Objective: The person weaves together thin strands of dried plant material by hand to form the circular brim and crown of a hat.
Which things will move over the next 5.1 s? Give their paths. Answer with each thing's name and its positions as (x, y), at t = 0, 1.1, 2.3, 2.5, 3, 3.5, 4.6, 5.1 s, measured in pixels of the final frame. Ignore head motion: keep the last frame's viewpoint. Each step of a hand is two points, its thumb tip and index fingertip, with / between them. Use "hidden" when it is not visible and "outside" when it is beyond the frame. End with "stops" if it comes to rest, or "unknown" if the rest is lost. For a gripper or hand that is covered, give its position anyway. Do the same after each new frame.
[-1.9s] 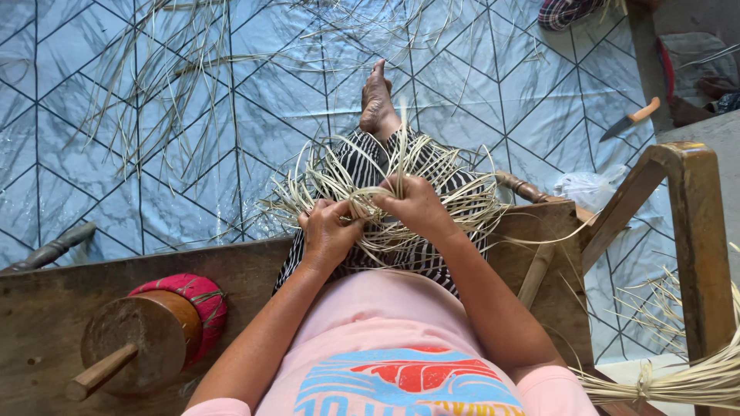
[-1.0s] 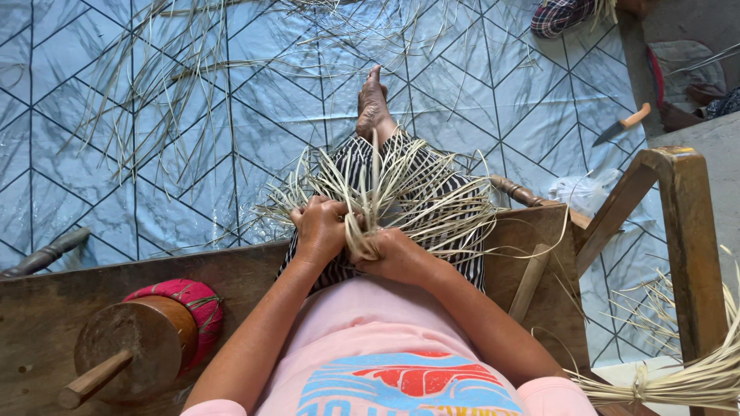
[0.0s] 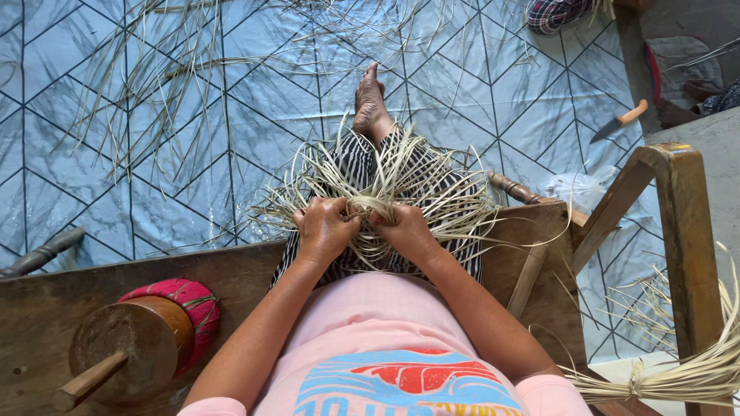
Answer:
left hand: (362, 217)/(349, 216) (354, 213)/(356, 210) (352, 213)/(353, 212) (353, 218)/(350, 215) (357, 208)/(351, 197) (358, 212)/(358, 204) (361, 219)/(354, 215) (352, 221)/(356, 216)
right hand: (375, 217)/(370, 216) (369, 225)/(368, 221) (369, 245)/(375, 246) (358, 257)/(366, 249) (369, 225)/(383, 234) (356, 229)/(361, 236) (360, 207)/(370, 205) (362, 252)/(365, 244)

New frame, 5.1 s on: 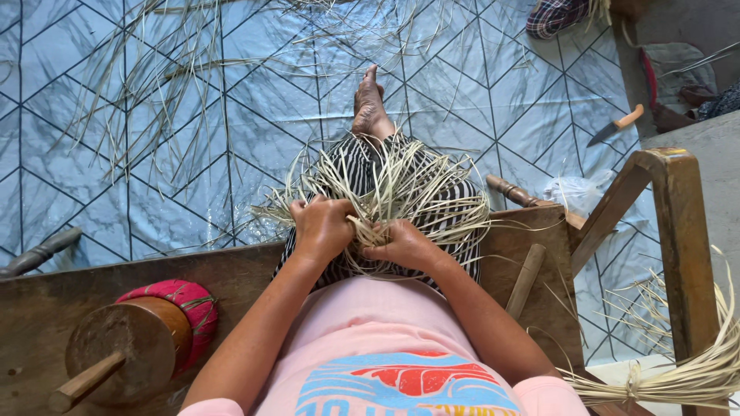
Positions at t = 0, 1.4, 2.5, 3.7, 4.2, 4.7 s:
partly woven straw hat with loose strands: (367, 225) (363, 211) (372, 212) (366, 208) (368, 211) (359, 213)
left hand: (352, 223)/(356, 219) (364, 224)/(357, 225) (367, 217)/(375, 210) (308, 187)/(291, 183) (368, 210)/(356, 206) (346, 212)/(338, 208)
right hand: (362, 254)/(365, 246) (367, 206)/(374, 216) (374, 249)/(371, 249) (378, 251)/(373, 239) (367, 251)/(364, 247) (346, 262)/(349, 241)

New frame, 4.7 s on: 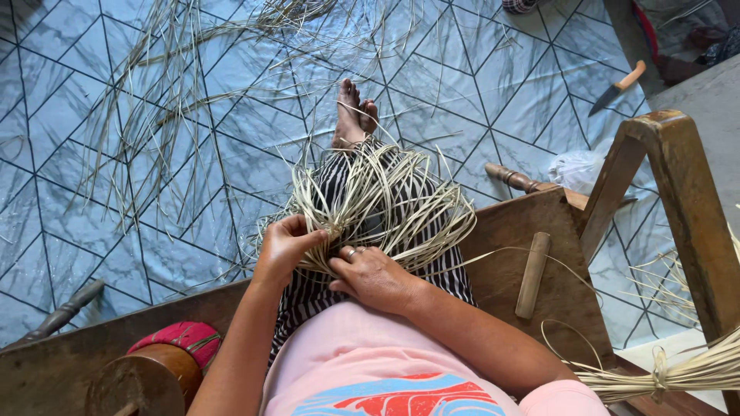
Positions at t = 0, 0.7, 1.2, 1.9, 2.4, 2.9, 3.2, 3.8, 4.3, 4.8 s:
left hand: (327, 234)/(319, 231) (334, 234)/(319, 219) (334, 233)/(316, 219) (349, 240)/(329, 227) (354, 243)/(332, 228) (348, 235)/(329, 219) (352, 239)/(333, 223) (350, 240)/(332, 217) (343, 237)/(325, 226) (336, 235)/(320, 218)
right hand: (329, 287)/(331, 264) (342, 230)/(344, 228) (341, 235)/(351, 237) (357, 228)/(355, 231) (362, 240)/(364, 239) (547, 267)/(545, 236) (368, 233)/(367, 232) (348, 236)/(351, 240) (477, 194)/(477, 194) outside

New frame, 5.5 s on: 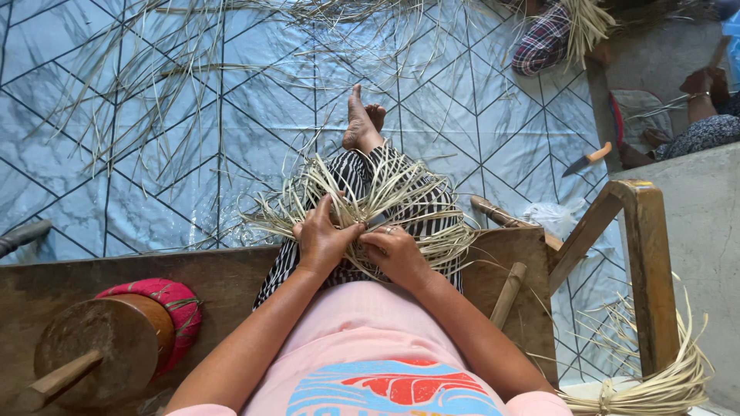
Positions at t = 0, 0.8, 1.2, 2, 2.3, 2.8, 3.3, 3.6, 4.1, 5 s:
partly woven straw hat with loose strands: (354, 217) (348, 222) (342, 223) (343, 221) (342, 221) (342, 221) (347, 214) (348, 212) (339, 220) (327, 223)
left hand: (361, 226)/(342, 194) (306, 197)/(293, 197) (310, 233)/(309, 231) (311, 233)/(302, 232) (310, 232)/(299, 233) (310, 234)/(300, 238) (296, 234)/(294, 231) (294, 233)/(294, 230) (311, 244)/(310, 241) (305, 225)/(301, 224)
right hand: (365, 245)/(361, 240) (360, 233)/(355, 212) (357, 232)/(353, 209) (349, 230)/(348, 204) (350, 231)/(349, 205) (351, 230)/(349, 205) (362, 192)/(356, 172) (363, 190)/(357, 178) (334, 225)/(315, 205) (329, 227)/(317, 205)

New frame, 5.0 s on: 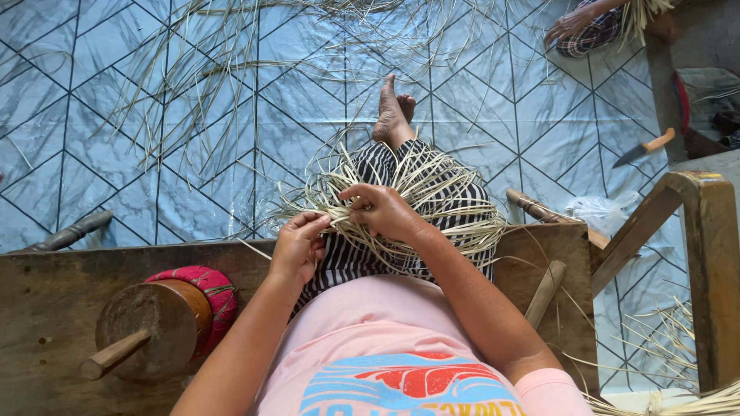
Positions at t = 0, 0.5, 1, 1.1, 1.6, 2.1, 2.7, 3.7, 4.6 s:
left hand: (330, 217)/(326, 216) (337, 217)/(333, 218) (327, 226)/(332, 225) (330, 226)/(336, 227) (347, 234)/(343, 235) (348, 230)/(336, 219) (355, 230)/(350, 224) (350, 222)/(346, 217) (334, 221)/(338, 217)
right hand: (352, 220)/(341, 197) (350, 220)/(341, 192) (351, 225)/(340, 198) (351, 226)/(340, 199) (367, 209)/(353, 184) (359, 220)/(348, 199) (370, 212)/(356, 189) (364, 214)/(350, 191) (356, 219)/(345, 191)

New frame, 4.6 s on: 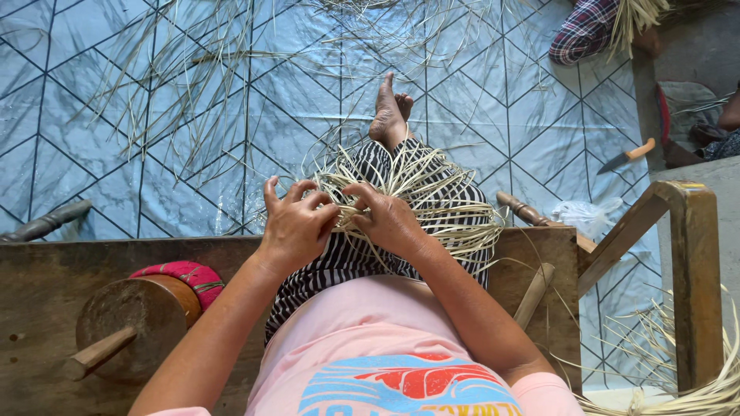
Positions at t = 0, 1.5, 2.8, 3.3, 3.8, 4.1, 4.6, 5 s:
left hand: (334, 218)/(338, 214) (350, 220)/(341, 219) (365, 220)/(360, 223) (368, 224)/(366, 221) (352, 234)/(350, 226) (360, 227)/(359, 225) (349, 235)/(349, 228) (347, 230)/(349, 227)
right hand: (356, 217)/(346, 188) (355, 212)/(348, 175) (364, 203)/(344, 176) (372, 210)/(351, 197) (366, 221)/(362, 219) (363, 214)/(361, 213) (362, 222)/(356, 211) (361, 225)/(358, 213)

